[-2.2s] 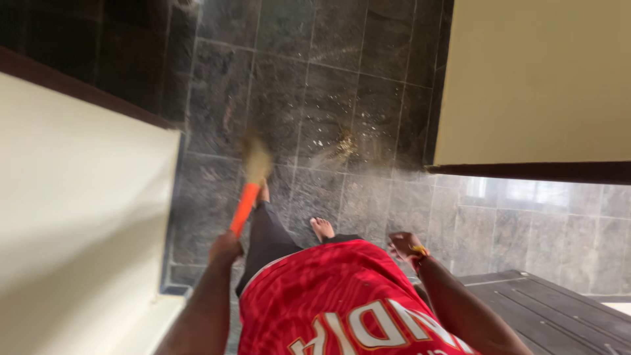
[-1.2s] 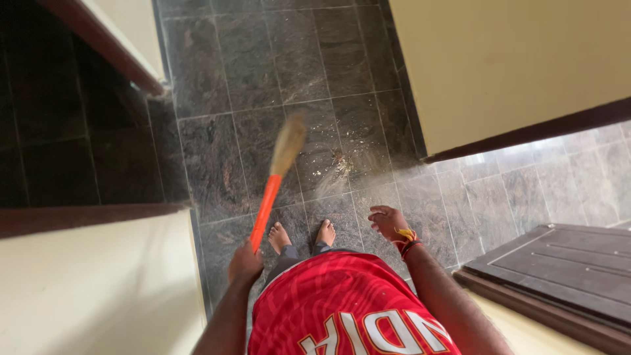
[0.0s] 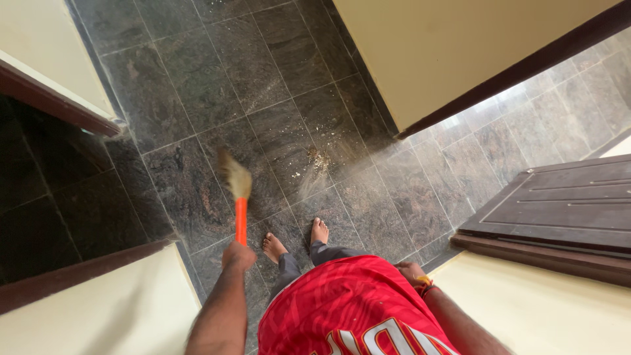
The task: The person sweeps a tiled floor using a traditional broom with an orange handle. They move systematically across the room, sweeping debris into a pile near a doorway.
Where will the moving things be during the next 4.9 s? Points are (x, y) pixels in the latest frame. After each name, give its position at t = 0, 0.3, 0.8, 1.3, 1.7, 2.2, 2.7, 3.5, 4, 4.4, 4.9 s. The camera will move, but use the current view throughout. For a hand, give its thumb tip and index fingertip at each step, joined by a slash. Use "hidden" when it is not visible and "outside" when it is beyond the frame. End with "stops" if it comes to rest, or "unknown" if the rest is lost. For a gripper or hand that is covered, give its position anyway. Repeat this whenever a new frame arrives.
grass broom with orange handle: (241, 201) (245, 197) (266, 234) (285, 225) (289, 213) (320, 192) (304, 172) (275, 185) (299, 210) (297, 196) (327, 209)
left hand: (249, 251)/(240, 249) (246, 268)/(236, 269) (268, 292)/(260, 294) (244, 299)/(237, 289) (260, 259)/(251, 254) (271, 246)/(267, 234) (268, 201)/(259, 199) (230, 199)/(223, 198) (234, 213)/(235, 208) (254, 218)/(247, 218) (265, 220)/(262, 218)
right hand: (389, 266)/(387, 264) (388, 265)/(387, 263) (388, 261)/(385, 260) (393, 263)/(390, 261) (395, 270)/(392, 269) (403, 279)/(397, 276) (405, 274)/(400, 267) (328, 326)/(327, 321) (302, 348)/(301, 344) outside outside

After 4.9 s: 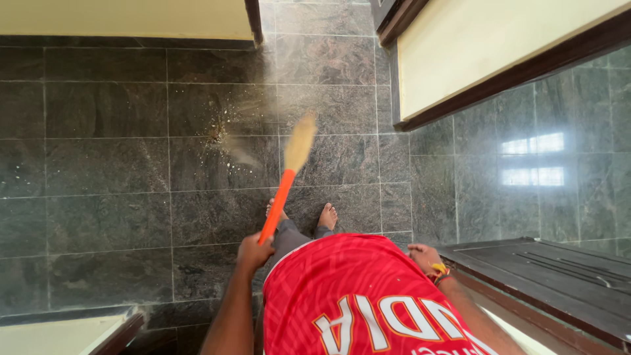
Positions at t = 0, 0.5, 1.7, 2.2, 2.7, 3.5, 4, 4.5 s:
grass broom with orange handle: (289, 175) (254, 170) (241, 125) (319, 97) (253, 101) (259, 69) (240, 63) (202, 78)
left hand: (271, 238)/(269, 239) (268, 219)/(267, 223) (272, 172)/(273, 180) (311, 135)/(310, 139) (279, 122)/(279, 126) (286, 95)/(284, 99) (271, 99)/(271, 105) (246, 103)/(249, 109)
right hand: (409, 248)/(404, 242) (417, 252)/(413, 246) (404, 182)/(401, 179) (401, 136)/(394, 134) (419, 170)/(417, 169) (413, 111)/(409, 112) (401, 111)/(397, 112) (397, 73)/(393, 71)

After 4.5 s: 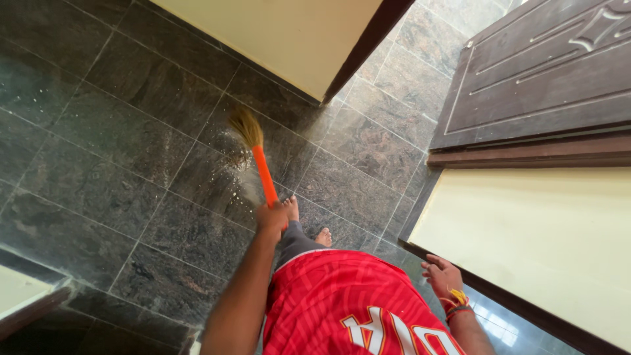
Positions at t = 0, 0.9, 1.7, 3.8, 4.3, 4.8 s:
grass broom with orange handle: (259, 158) (289, 117) (282, 105) hidden hidden hidden
dark brown panelled door with metal handle: (537, 77) (537, 77) (537, 77) outside outside outside
left hand: (285, 202)/(284, 207) (304, 163)/(302, 167) (310, 145)/(308, 149) unknown
right hand: (430, 264)/(428, 255) (438, 195)/(433, 189) (465, 133)/(457, 131) outside outside outside

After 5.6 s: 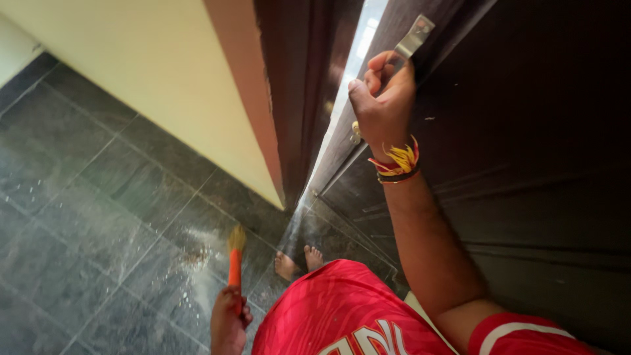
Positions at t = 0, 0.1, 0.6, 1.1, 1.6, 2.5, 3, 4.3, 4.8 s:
grass broom with orange handle: (236, 258) (237, 260) (238, 265) (213, 278) (204, 286) (197, 296) (199, 295) (197, 306) (195, 305)
dark brown panelled door with metal handle: (493, 168) (487, 168) (471, 190) (438, 224) (432, 246) (463, 247) (471, 239) hidden hidden
left hand: (236, 296)/(234, 290) (239, 297)/(237, 291) (234, 295)/(235, 288) (214, 310)/(216, 300) (206, 315)/(208, 304) (197, 320)/(200, 311) (198, 317)/(200, 309) (198, 329)/(196, 325) (196, 330)/(196, 324)
right hand: (353, 84)/(374, 64) (345, 90)/(370, 67) (317, 126)/(365, 80) (317, 129)/(354, 99) (312, 123)/(342, 115) (324, 107)/(348, 113) (322, 108)/(346, 114) unknown

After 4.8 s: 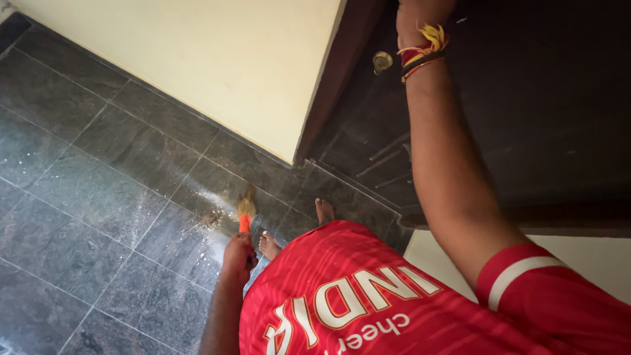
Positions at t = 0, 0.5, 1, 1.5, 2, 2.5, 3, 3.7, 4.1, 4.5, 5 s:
grass broom with orange handle: (245, 218) (246, 211) (243, 205) (249, 203) (248, 206) (253, 204) (247, 219) (233, 233) (227, 236) (237, 215) (246, 208)
dark brown panelled door with metal handle: hidden (501, 104) (501, 84) (501, 84) (501, 84) (501, 84) (525, 110) (511, 121) (494, 117) (495, 98) (495, 98)
left hand: (250, 240)/(248, 235) (252, 233)/(250, 230) (244, 224)/(242, 222) (249, 224)/(249, 224) (250, 225)/(250, 224) (255, 222)/(255, 222) (245, 239)/(244, 234) (235, 254)/(235, 249) (226, 273)/(229, 267) (240, 247)/(240, 241) (245, 237)/(245, 231)

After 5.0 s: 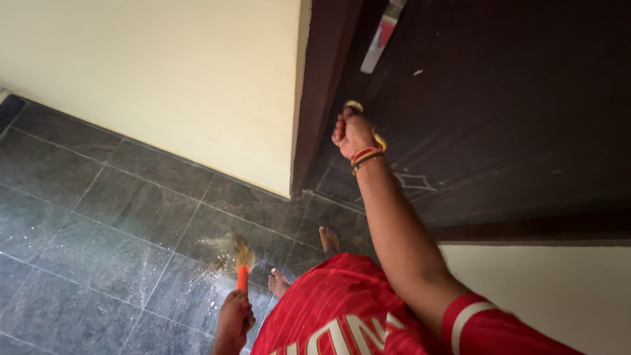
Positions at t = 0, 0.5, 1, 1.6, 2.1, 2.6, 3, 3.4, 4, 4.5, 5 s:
grass broom with orange handle: (243, 268) (233, 271) (196, 260) (131, 277) (91, 226) (94, 242) (180, 286) (224, 280) (125, 229) (203, 234) (141, 218)
left hand: (246, 300)/(246, 293) (243, 302)/(242, 294) (229, 305)/(224, 294) (193, 302)/(188, 303) (143, 224)/(144, 222) (196, 265)/(199, 265) (249, 255)/(253, 256) (307, 255)/(312, 254) (285, 260)/(289, 266) (285, 259)/(288, 266) (264, 254)/(267, 270)
right hand: (344, 109)/(343, 117) (346, 128)/(341, 138) (245, 248)/(248, 249) (200, 226)/(202, 226) (124, 232)/(138, 237) (149, 196)/(149, 193) (187, 217)/(181, 215) (225, 237)/(221, 233) (163, 186)/(160, 180) (205, 182)/(201, 177) (173, 181)/(173, 172)

